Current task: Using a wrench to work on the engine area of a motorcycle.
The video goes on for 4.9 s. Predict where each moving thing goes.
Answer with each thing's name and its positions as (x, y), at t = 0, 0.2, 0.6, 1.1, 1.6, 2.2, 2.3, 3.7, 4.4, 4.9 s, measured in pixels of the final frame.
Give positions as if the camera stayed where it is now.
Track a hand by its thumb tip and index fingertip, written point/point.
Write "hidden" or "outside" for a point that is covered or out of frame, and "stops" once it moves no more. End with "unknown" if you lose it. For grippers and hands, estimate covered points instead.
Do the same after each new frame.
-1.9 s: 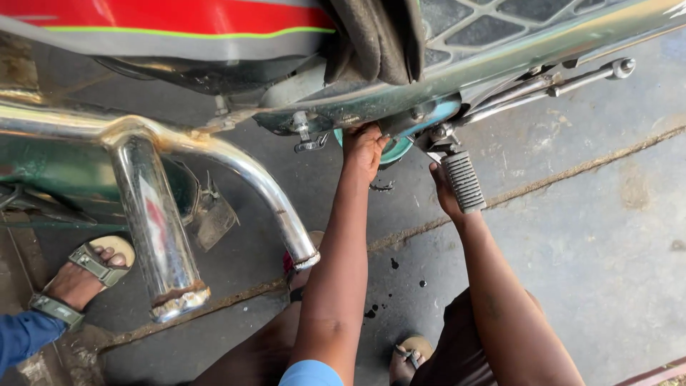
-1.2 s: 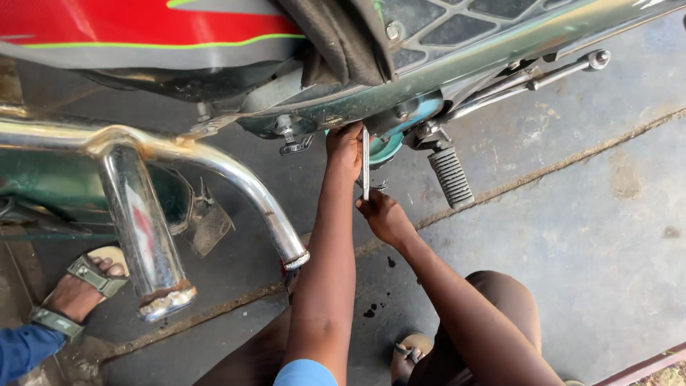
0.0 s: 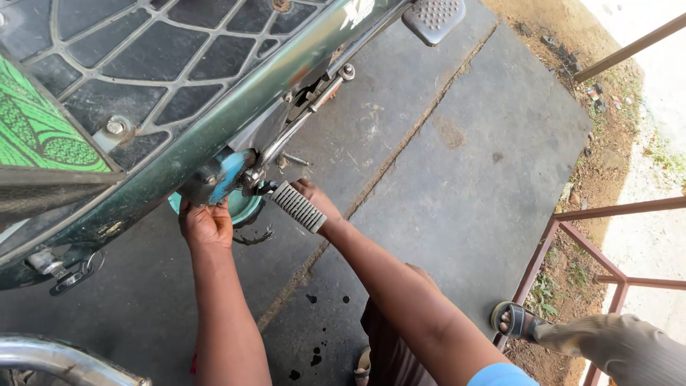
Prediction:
silver metal wrench: hidden hidden (230, 235) (249, 205) (267, 184) (235, 203) (248, 195) (215, 228) (269, 173) (214, 221)
left hand: (197, 185)/(192, 174) (197, 186)/(191, 179) (198, 190)/(198, 183) (196, 198)/(187, 205) (197, 186)/(187, 180) (188, 187)/(189, 182) (190, 184)/(190, 179) (184, 187)/(183, 183) (201, 182)/(187, 171) (193, 182)/(191, 178)
right hand: (290, 202)/(286, 186) (286, 209)/(282, 195) (236, 264)/(252, 263) (265, 230)/(272, 228) (265, 200)/(271, 186) (259, 229)/(274, 233) (266, 215)/(281, 217) (231, 265)/(246, 263) (274, 179)/(281, 173) (232, 252)/(249, 259)

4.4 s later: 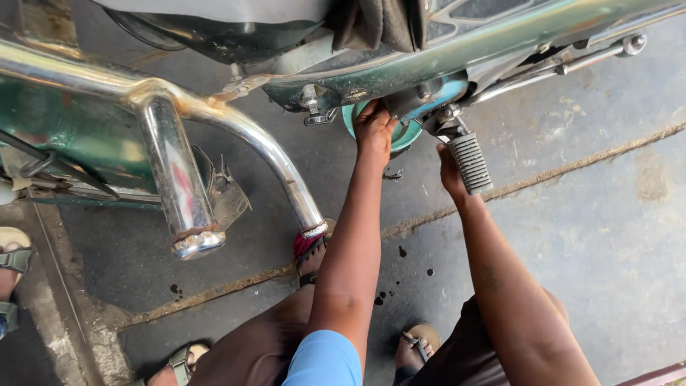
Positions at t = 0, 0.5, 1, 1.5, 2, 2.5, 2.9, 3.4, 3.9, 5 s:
silver metal wrench: (442, 138) (390, 148) (420, 141) (413, 143) (396, 146) (389, 149) (434, 144) (449, 141) hidden (437, 136)
left hand: (389, 111)/(386, 96) (384, 108)/(385, 103) (389, 106)/(389, 101) (390, 107)/(390, 101) (393, 108)/(393, 105) (389, 111)/(394, 112) (395, 116)/(392, 105) (411, 114)/(404, 104) (409, 104)/(409, 96) (403, 111)/(397, 99)
right hand: (444, 146)/(450, 144) (388, 181)/(391, 196) (431, 159)/(434, 166) (415, 166)/(416, 179) (396, 173)/(392, 188) (387, 181)/(390, 194) (438, 163)/(444, 157) (461, 157)/(459, 163) (414, 161)/(406, 169) (452, 149)/(452, 142)

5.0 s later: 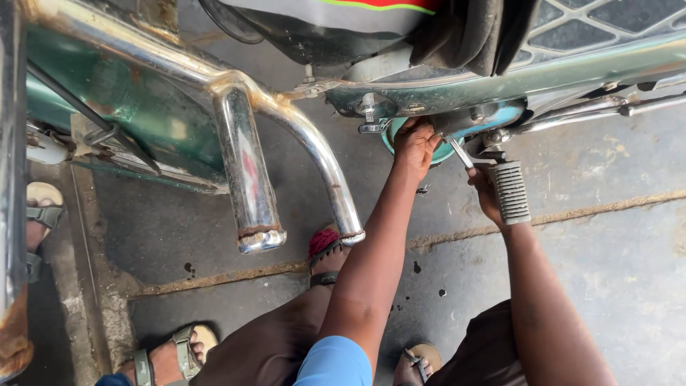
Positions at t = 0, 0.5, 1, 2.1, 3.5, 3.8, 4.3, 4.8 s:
silver metal wrench: (463, 155) (417, 161) hidden hidden (475, 160) (475, 159) (421, 160) (440, 151)
left hand: (432, 125)/(427, 113) (418, 122)/(422, 121) (427, 123)/(424, 111) (428, 125)/(425, 117) (428, 121)/(428, 113) (429, 120)/(426, 107) (425, 120)/(429, 120) (422, 115)/(423, 112)
right hand: (476, 170)/(478, 163) (412, 188)/(408, 197) (475, 159)/(484, 154) (481, 163)/(488, 158) (475, 173)/(480, 170) (474, 168)/(489, 161) (407, 198)/(411, 210) (444, 190)/(446, 195)

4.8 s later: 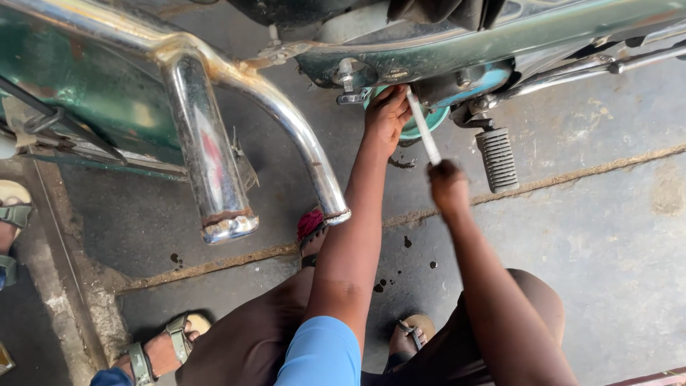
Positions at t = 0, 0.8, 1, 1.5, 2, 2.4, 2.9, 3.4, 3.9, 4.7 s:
silver metal wrench: (423, 128) (402, 148) (418, 139) (456, 129) (393, 129) (455, 130) (408, 138) (406, 139) (403, 142) (398, 137)
right hand: (428, 168)/(431, 173) (394, 173)/(394, 190) (415, 169)/(418, 178) (458, 134)/(463, 125) (393, 171)/(394, 184) (460, 145)/(467, 137) (399, 169)/(400, 187) (394, 169)/(398, 186) (389, 171)/(394, 186) (383, 171)/(391, 184)

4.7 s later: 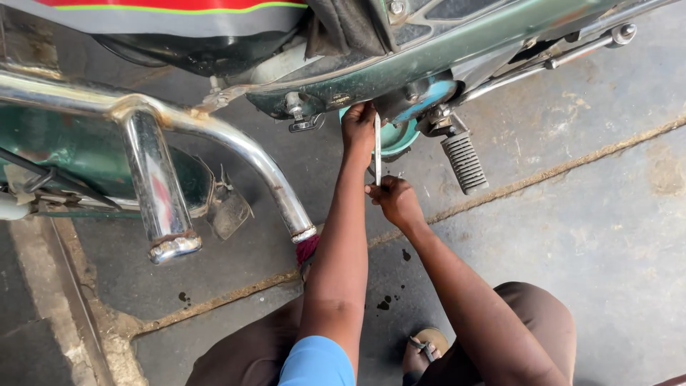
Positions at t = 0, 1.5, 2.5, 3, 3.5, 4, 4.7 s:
silver metal wrench: (377, 150) (389, 184) (411, 158) (399, 152) (353, 156) (416, 152) (407, 149)
left hand: (375, 102)/(381, 101) (346, 157)/(343, 151) (363, 119)/(361, 112) (366, 112)/(367, 110) (361, 133)/(365, 130) (370, 117)/(370, 110) (367, 113)/(366, 110)
right hand: (367, 184)/(377, 195) (416, 200)/(416, 201) (428, 167)/(432, 161) (405, 169)/(405, 182) (349, 181)/(351, 189) (424, 163)/(431, 158) (408, 166)/(413, 167)

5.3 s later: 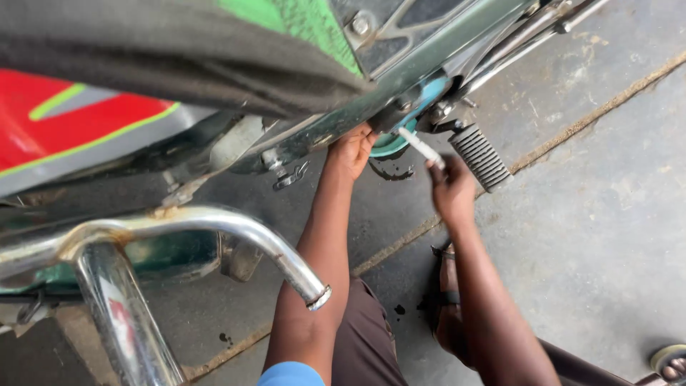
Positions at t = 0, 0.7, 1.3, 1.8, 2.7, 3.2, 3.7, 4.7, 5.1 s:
silver metal wrench: (422, 148) (417, 140) (424, 147) (419, 139) (418, 155) (419, 143) (368, 158) (366, 154) (433, 131)
right hand: (425, 166)/(431, 165) (416, 166)/(421, 161) (430, 167)/(438, 163) (429, 155)/(439, 150) (421, 173)/(424, 174) (432, 160)/(440, 157) (365, 194)/(372, 213) (363, 198)/(369, 205) (447, 145)/(458, 134)

